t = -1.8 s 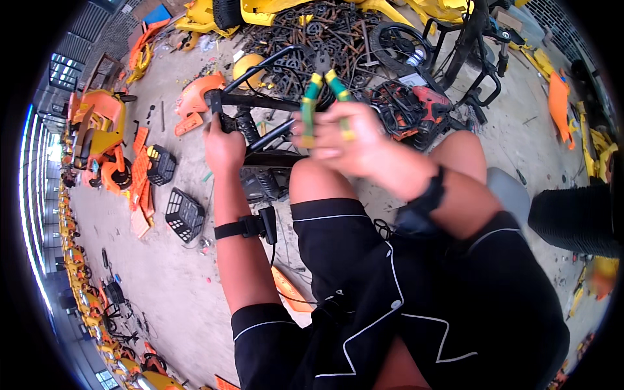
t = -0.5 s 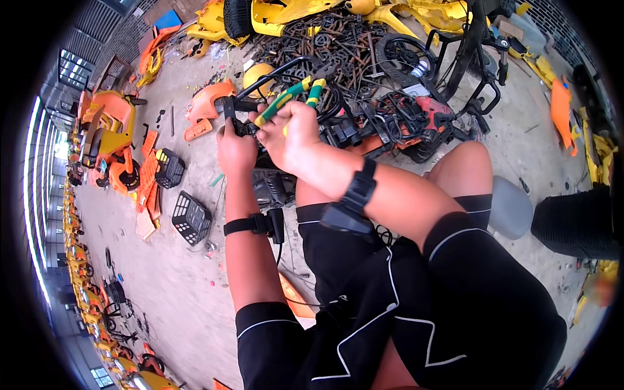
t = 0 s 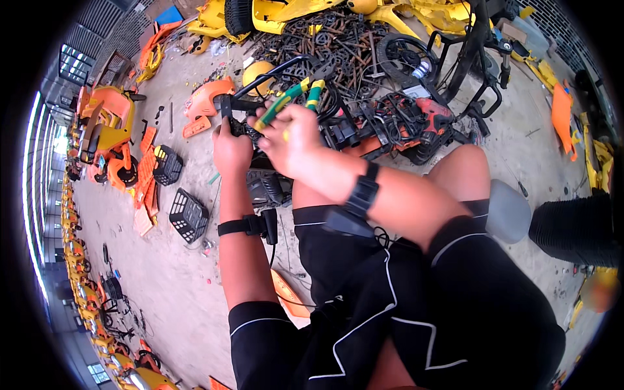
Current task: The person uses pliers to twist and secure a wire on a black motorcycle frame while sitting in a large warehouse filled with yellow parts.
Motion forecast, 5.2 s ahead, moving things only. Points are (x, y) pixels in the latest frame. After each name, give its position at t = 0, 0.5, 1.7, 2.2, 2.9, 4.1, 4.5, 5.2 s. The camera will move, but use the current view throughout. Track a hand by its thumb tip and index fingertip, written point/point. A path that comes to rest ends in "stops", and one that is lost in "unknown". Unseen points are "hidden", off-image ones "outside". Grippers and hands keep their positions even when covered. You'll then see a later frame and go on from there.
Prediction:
green and yellow pliers: (300, 95) (317, 105) (309, 96) (306, 101) (322, 104) (345, 101) stops
left hand: (238, 136)/(223, 117) (233, 140)/(220, 122) (251, 131)/(232, 115) (243, 137)/(225, 119) (238, 136)/(225, 117) (240, 141)/(225, 123) stops
right hand: (287, 115)/(273, 108) (317, 122)/(296, 122) (330, 116)/(307, 111) (301, 122)/(285, 116) (323, 127)/(313, 127) (369, 126)/(346, 125) (366, 125)/(346, 124) (364, 123)/(347, 124)

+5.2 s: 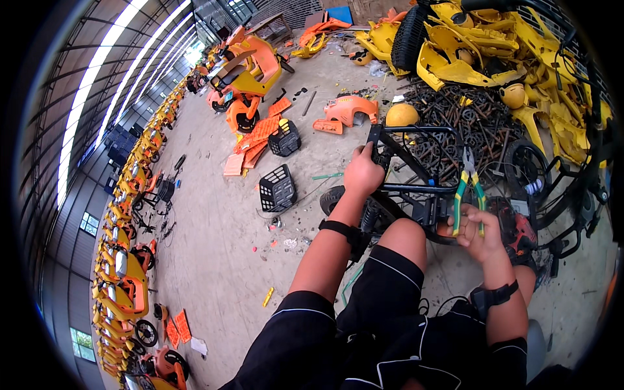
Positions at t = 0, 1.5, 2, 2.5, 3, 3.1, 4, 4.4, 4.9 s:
right hand: (472, 213)/(460, 206) (472, 213)/(460, 205) (472, 213)/(459, 206) (472, 213)/(459, 207) (486, 206)/(466, 202) (490, 205)/(469, 202) (486, 206)/(478, 198) (475, 213)/(486, 194) (464, 222)/(491, 192)

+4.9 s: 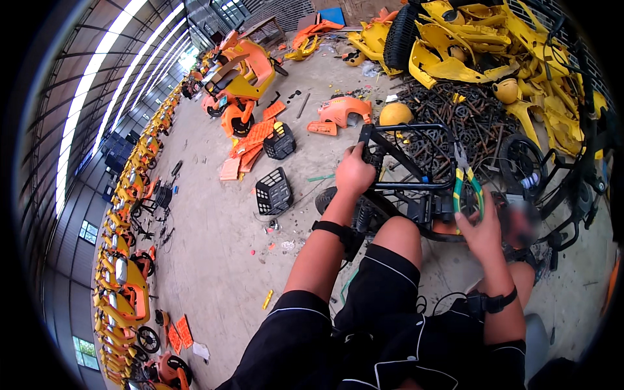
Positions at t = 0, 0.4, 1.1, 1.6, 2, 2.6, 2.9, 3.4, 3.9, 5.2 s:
green and yellow pliers: (466, 181) (465, 182) (465, 182) (466, 182) (465, 182) (465, 182) (466, 182) (466, 183) (464, 182) (480, 169)
right hand: (458, 218)/(484, 187) (453, 227)/(482, 184) (454, 227)/(479, 185) (454, 227)/(480, 186) (455, 227)/(479, 186) (454, 227)/(479, 186) (454, 227)/(479, 186) (455, 226)/(480, 186) (455, 223)/(481, 186) (497, 205)/(500, 172)

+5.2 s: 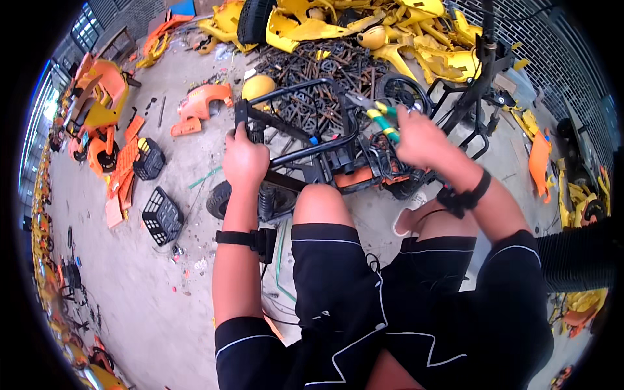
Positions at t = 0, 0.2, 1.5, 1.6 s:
green and yellow pliers: (380, 113) (391, 113) (379, 85) (376, 84)
right hand: (409, 142)/(402, 112) (418, 130)/(403, 102) (400, 78)/(376, 70) (389, 71)/(366, 65)

